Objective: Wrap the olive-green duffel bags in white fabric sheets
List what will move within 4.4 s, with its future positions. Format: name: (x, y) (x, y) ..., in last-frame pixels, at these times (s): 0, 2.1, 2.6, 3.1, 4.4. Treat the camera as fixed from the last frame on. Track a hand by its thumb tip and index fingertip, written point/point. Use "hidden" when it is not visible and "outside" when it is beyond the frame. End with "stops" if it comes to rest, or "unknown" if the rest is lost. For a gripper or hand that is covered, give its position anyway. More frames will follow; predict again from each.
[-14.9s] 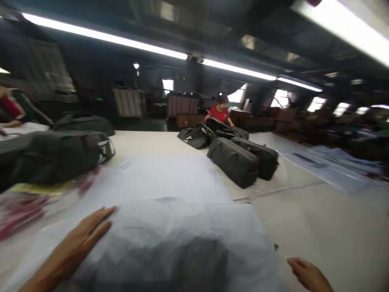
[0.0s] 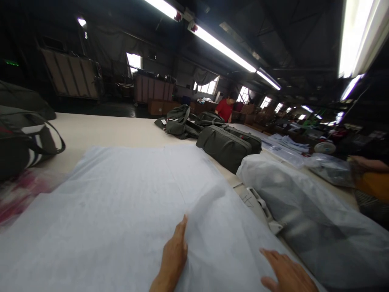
white fabric sheet: (146, 219) (139, 202) stops

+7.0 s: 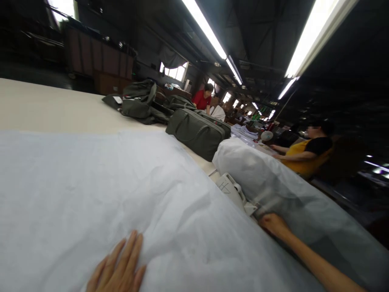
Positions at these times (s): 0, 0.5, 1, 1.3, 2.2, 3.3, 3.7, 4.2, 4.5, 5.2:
white fabric sheet: (115, 211) (115, 211) (115, 211) (115, 211) (115, 211) outside outside (103, 271) (94, 262) outside

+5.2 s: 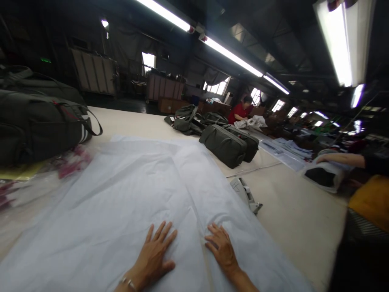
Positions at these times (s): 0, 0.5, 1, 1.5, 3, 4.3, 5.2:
white fabric sheet: (155, 215) (154, 216) (153, 201) (150, 212) (161, 194) (152, 201) (152, 201)
left hand: (169, 268)/(177, 232) (173, 287)/(181, 241) unknown
right hand: (207, 243)/(205, 241) (218, 207)/(216, 208) (180, 220)/(180, 203) (185, 208)/(186, 197) (256, 198)/(254, 202) unknown

